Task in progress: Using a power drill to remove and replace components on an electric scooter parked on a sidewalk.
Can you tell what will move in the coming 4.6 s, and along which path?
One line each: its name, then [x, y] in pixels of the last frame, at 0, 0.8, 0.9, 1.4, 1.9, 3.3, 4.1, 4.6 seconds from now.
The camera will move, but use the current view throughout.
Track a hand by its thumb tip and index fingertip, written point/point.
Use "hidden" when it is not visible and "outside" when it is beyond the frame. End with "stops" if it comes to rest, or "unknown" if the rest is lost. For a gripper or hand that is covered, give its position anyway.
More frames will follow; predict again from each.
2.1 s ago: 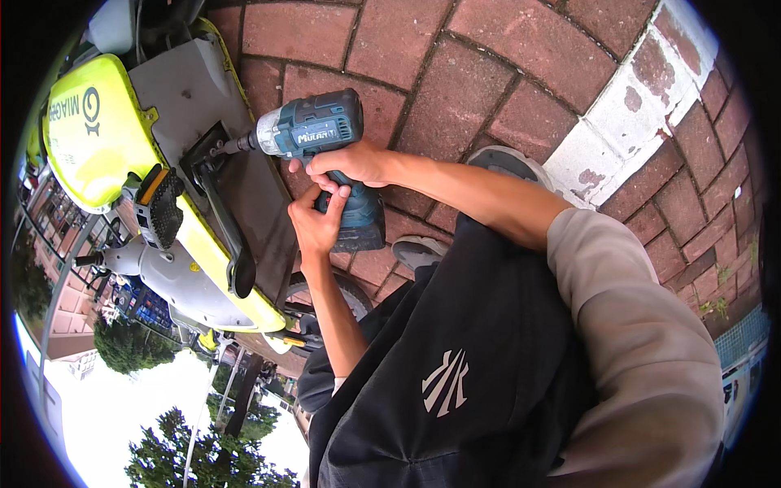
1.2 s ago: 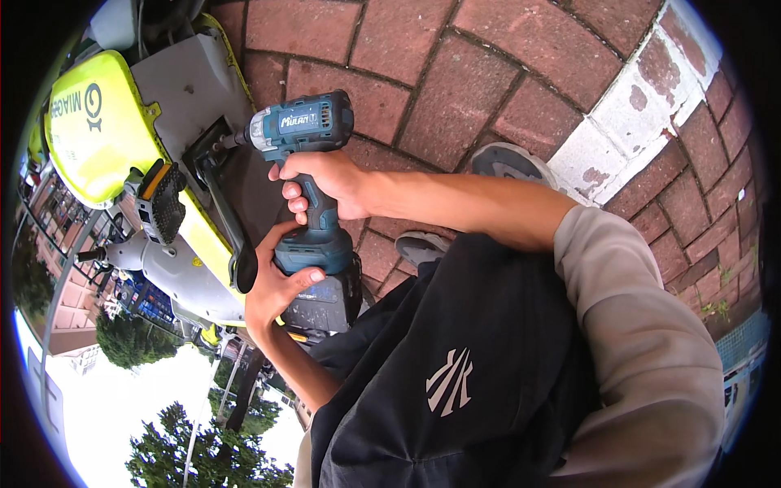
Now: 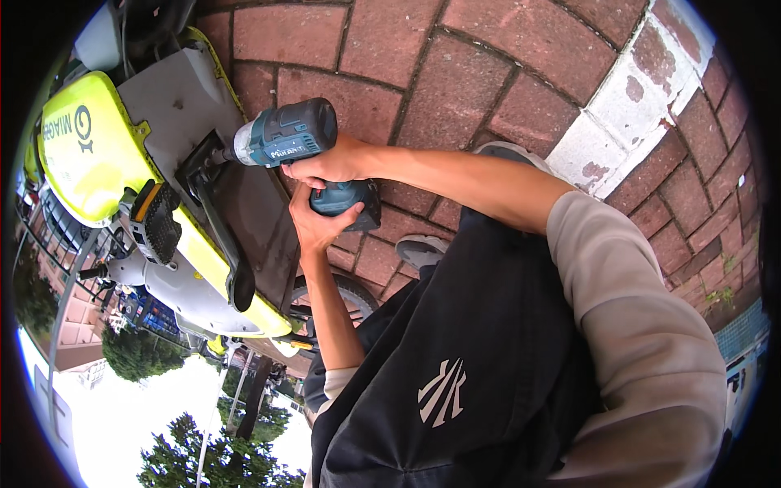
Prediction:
teal cordless power drill: [310, 159] [307, 180] [308, 176] [304, 170] [305, 190] [660, 95] [696, 87] [703, 79]
left hand: [358, 204]/[325, 187] [359, 236]/[323, 214] [360, 236]/[323, 215] [353, 230]/[320, 209] [340, 259]/[309, 231] [589, 159]/[580, 52] outside outside
right hand: [290, 174]/[291, 175] [294, 199]/[280, 190] [292, 196]/[281, 191] [290, 193]/[280, 185] [273, 199]/[273, 199] [650, 108]/[635, 119] unknown

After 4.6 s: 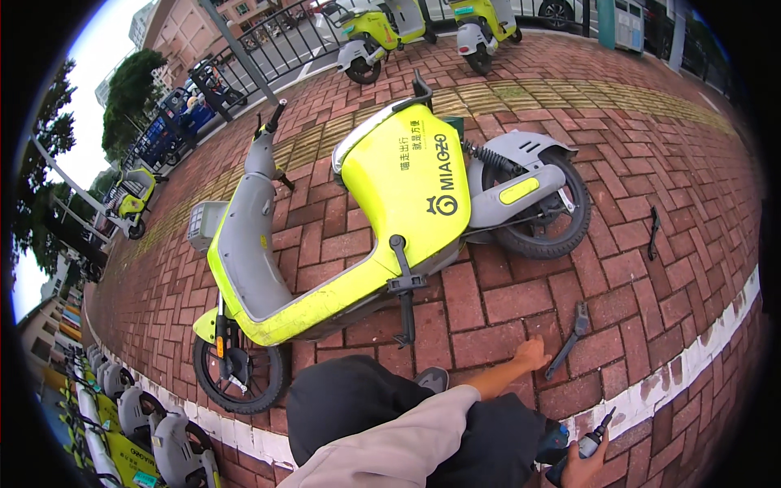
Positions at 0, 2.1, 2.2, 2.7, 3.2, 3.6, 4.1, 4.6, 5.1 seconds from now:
teal cordless power drill: [574, 445] [577, 464] [631, 449] [712, 310] [689, 326] stops
left hand: [549, 356]/[538, 340] [576, 386]/[572, 378] [509, 335]/[511, 327] [451, 335]/[438, 341] [695, 263]/[685, 279] [728, 205]/[723, 226] [683, 79]/[682, 94] outside/[569, 5] outside
right hand: [576, 443]/[603, 429] [592, 462]/[613, 463] [649, 443]/[666, 440] [719, 312]/[728, 314] [692, 341]/[703, 330] [687, 381]/[685, 388] [758, 195]/[755, 199] outside outside

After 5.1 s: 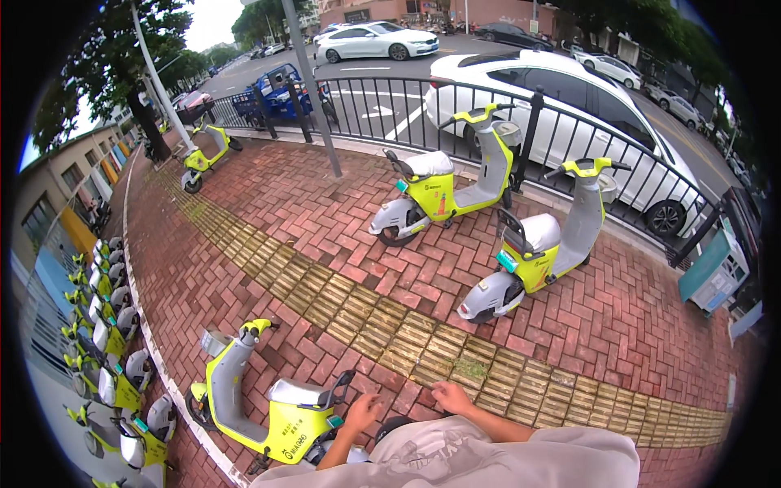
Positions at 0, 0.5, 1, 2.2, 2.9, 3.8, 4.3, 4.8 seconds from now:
lime scooter with beige helmet: [271, 425] [271, 425] [271, 425] [278, 414] [234, 426] [201, 459] [207, 476] [228, 477]
left hand: [381, 410]/[379, 400] [317, 272]/[328, 278] [271, 270]/[281, 268] [257, 340]/[257, 340] [228, 391]/[227, 385] [186, 481]/[183, 475] [218, 425]/[228, 427] [286, 390]/[294, 389]
right hand: [433, 393]/[432, 387] [320, 236]/[318, 234] [313, 248]/[314, 249] [279, 325]/[275, 329] [234, 321]/[234, 322] [146, 376]/[147, 375] [130, 439]/[128, 433] [135, 428]/[134, 424]

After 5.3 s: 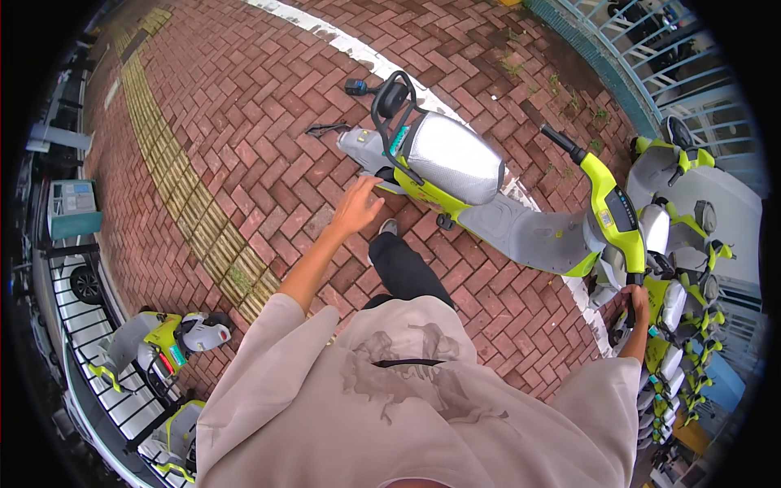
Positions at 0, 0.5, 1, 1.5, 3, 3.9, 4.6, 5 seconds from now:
lime scooter with beige helmet: [488, 207] [479, 204] [494, 202] [493, 197] [469, 195] [486, 178] [529, 188] [528, 180]
left hand: [381, 201]/[381, 179] [356, 134]/[379, 119] [326, 106]/[345, 93] [240, 55]/[246, 54] [594, 111]/[596, 106] [480, 44]/[479, 39] [558, 71]/[554, 66] [563, 61]/[574, 53]
right hand: [627, 288]/[626, 293] [617, 272]/[635, 270] [402, 118]/[410, 131] [404, 127]/[407, 135] [365, 96]/[366, 100] [385, 199]/[381, 200] [518, 330]/[502, 334] [511, 319]/[493, 317]

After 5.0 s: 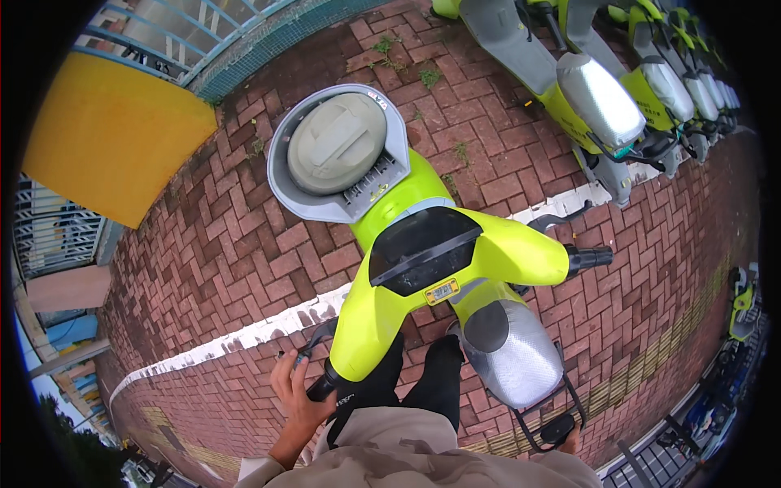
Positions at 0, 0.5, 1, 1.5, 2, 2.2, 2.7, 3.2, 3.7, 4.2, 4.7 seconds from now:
lime scooter with beige helmet: [470, 287] [428, 214] [331, 114] [290, 129] [281, 121] [287, 110] stops
lime scooter with black helmet: [574, 88] [574, 88] [574, 88] [574, 88] [574, 88] [574, 88] [574, 88] [551, 69] [571, 71] [619, 121] [661, 199]
left hand: [329, 381]/[304, 353] [257, 249]/[228, 205] [210, 101]/[199, 102] [191, 131]/[181, 136] [212, 167]/[201, 170] [259, 258]/[253, 261] [496, 115]/[493, 113] [531, 34]/[529, 40] outside [602, 80]/[601, 82] [688, 207]/[688, 213]
right hand: [581, 395]/[569, 399] [562, 335]/[551, 345] [447, 159]/[443, 176] [343, 171]/[353, 201] [313, 182]/[329, 204] [392, 218]/[397, 214] [637, 233]/[634, 235] [669, 145]/[669, 154] [682, 153]/[683, 158] [711, 212]/[710, 213] [721, 283]/[718, 288]

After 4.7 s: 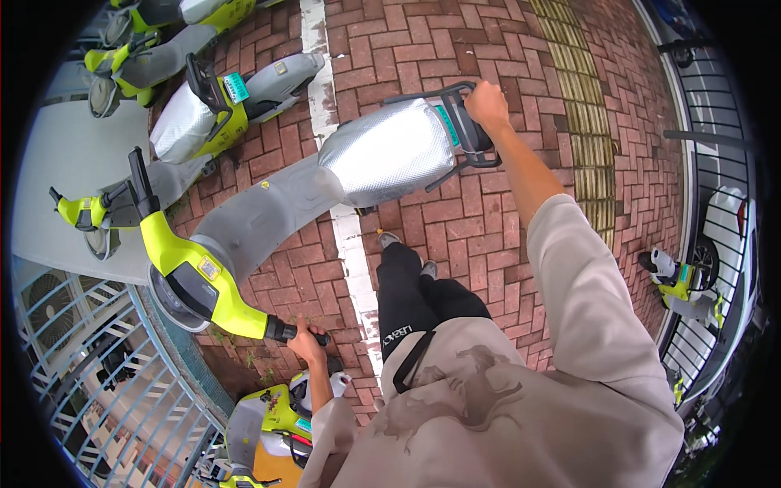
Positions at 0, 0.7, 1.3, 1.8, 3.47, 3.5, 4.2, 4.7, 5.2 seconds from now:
lime scooter with black helmet: [327, 183] [378, 148] [379, 198] [386, 189] [494, 168] [497, 163] [541, 135] [551, 122] [526, 99]
left hand: [299, 316]/[305, 327] [369, 227]/[377, 237] [404, 300]/[408, 306] [342, 325]/[346, 334] [485, 254]/[485, 259] [485, 246]/[487, 252] [605, 111]/[602, 120] [617, 54]/[611, 57] [584, 13]/[578, 12]
right hand: [465, 93]/[476, 92] [532, 71]/[532, 70] [553, 182]/[553, 180] [558, 224]/[561, 220] [616, 267]/[614, 267] [618, 261]/[615, 262] [657, 174]/[658, 179] [653, 124]/[650, 126] [613, 89]/[612, 93]

